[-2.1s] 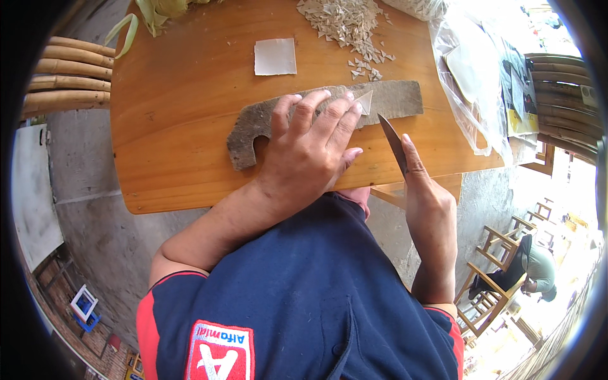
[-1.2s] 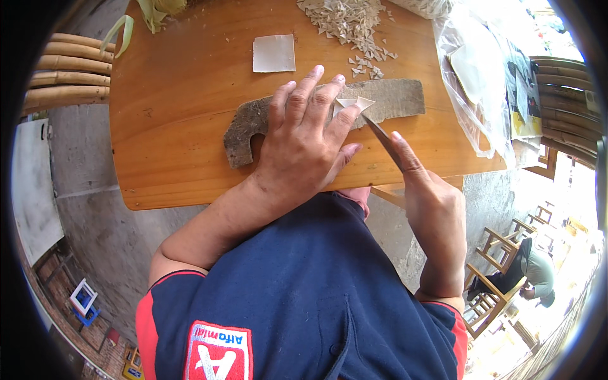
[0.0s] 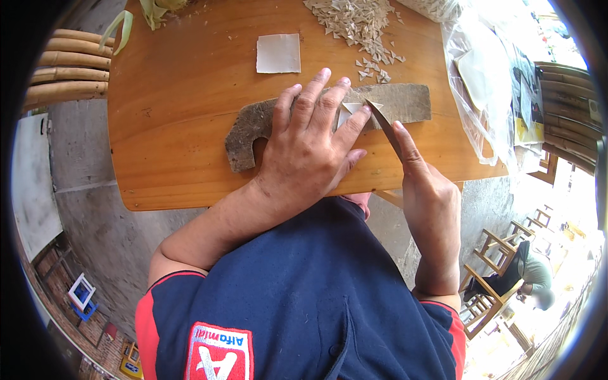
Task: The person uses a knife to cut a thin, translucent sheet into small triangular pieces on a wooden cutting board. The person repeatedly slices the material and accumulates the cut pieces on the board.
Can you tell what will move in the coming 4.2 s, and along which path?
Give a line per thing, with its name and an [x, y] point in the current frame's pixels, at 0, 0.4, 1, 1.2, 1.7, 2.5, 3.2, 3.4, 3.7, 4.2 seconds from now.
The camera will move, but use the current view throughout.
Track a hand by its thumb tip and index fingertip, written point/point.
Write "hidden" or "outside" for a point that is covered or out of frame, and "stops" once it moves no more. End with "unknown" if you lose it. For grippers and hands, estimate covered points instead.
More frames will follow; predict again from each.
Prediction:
knife: [389, 131] [384, 126] [408, 138] [397, 128] [389, 122] [403, 140] [402, 123] [402, 123] [403, 123] [407, 132]
left hand: [356, 152]/[365, 112] [354, 151]/[365, 109] [362, 152]/[373, 104] [362, 151]/[374, 103] [359, 152]/[373, 105] [365, 149]/[376, 101] [363, 155]/[378, 113] stops
right hand: [415, 174]/[398, 125] [410, 180]/[392, 123] [419, 176]/[417, 130] [416, 171]/[407, 122] [412, 177]/[396, 121] [424, 180]/[415, 133] [434, 159]/[412, 117] [436, 160]/[413, 118] [441, 162]/[412, 119] [430, 165]/[414, 124]

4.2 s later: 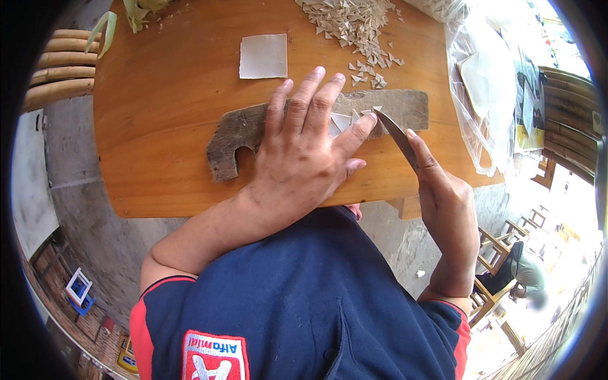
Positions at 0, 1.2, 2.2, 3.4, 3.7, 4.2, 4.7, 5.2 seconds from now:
knife: [401, 140] [396, 146] [382, 128] [391, 151] [399, 144] [376, 143] [373, 138] [403, 146]
left hand: [353, 162]/[371, 119] [351, 153]/[351, 117] [348, 150]/[354, 118] [339, 139]/[346, 124] [337, 143]/[352, 125] [335, 145]/[356, 125] [335, 144]/[354, 125] [345, 147]/[363, 116]
right hand: [423, 174]/[409, 132] [418, 183]/[405, 140] [423, 170]/[391, 125] [420, 184]/[403, 146] [422, 181]/[409, 138] [379, 195]/[389, 137] [388, 190]/[383, 136] [415, 188]/[413, 141]

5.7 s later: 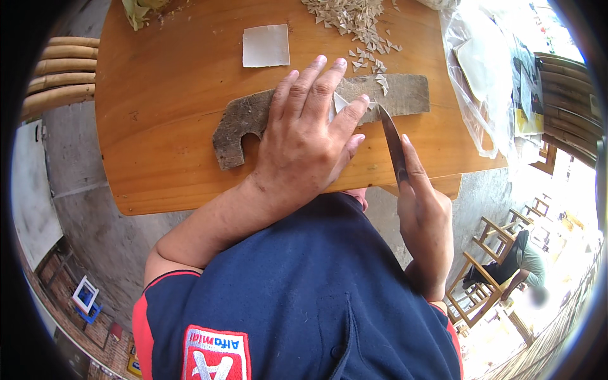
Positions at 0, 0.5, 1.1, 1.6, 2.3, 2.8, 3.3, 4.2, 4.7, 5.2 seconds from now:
knife: [394, 142] [385, 133] [377, 123] [392, 129] [399, 132] [387, 121] [387, 120] [403, 112] [397, 125] [393, 111]
translucent sheet fragment: [338, 104] [338, 104] [338, 104] [338, 104] [338, 104] [342, 108] [340, 107] [341, 108] [351, 105] [353, 106]
left hand: [353, 137]/[366, 101] [352, 135]/[366, 104] [351, 134]/[365, 104] [347, 128]/[357, 104] [345, 127]/[360, 104] [345, 128]/[358, 114] [343, 129]/[355, 117] [330, 115]/[330, 93] [332, 118]/[341, 102] [333, 119]/[347, 103]
right hand: [406, 184]/[404, 139] [397, 180]/[393, 132] [363, 185]/[392, 122] [416, 167]/[401, 123] [424, 167]/[409, 126] [428, 153]/[396, 116] [431, 153]/[396, 114] [436, 147]/[411, 106] [423, 157]/[406, 121] [435, 139]/[403, 104]

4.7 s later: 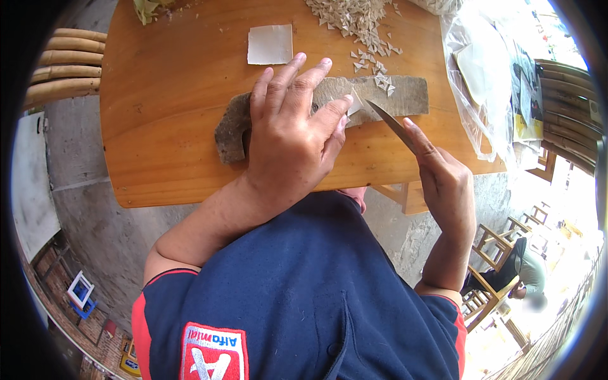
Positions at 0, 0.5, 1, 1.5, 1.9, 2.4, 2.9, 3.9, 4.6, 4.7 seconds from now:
knife: [396, 126] [393, 113] [410, 116] [376, 129] [374, 128] [378, 136] [403, 132] [398, 135] [384, 131] [384, 131]
translucent sheet fragment: [351, 104] [353, 105] [351, 107] [342, 111] [341, 111] [344, 110] [344, 109] [337, 113] stops
left hand: [333, 118]/[342, 101] [333, 118]/[348, 103] [336, 124]/[350, 106] [338, 128]/[350, 112] [338, 130]/[350, 113] [337, 128]/[350, 112] [341, 129]/[353, 110] [349, 136]/[365, 110] unknown
right hand: [422, 159]/[405, 122] [433, 141]/[402, 105] [436, 155]/[418, 111] [396, 175]/[386, 121] [369, 183]/[386, 121] [391, 188]/[389, 129] [428, 175]/[416, 127] [420, 178]/[408, 129] [374, 187]/[400, 127] [374, 187]/[399, 126]

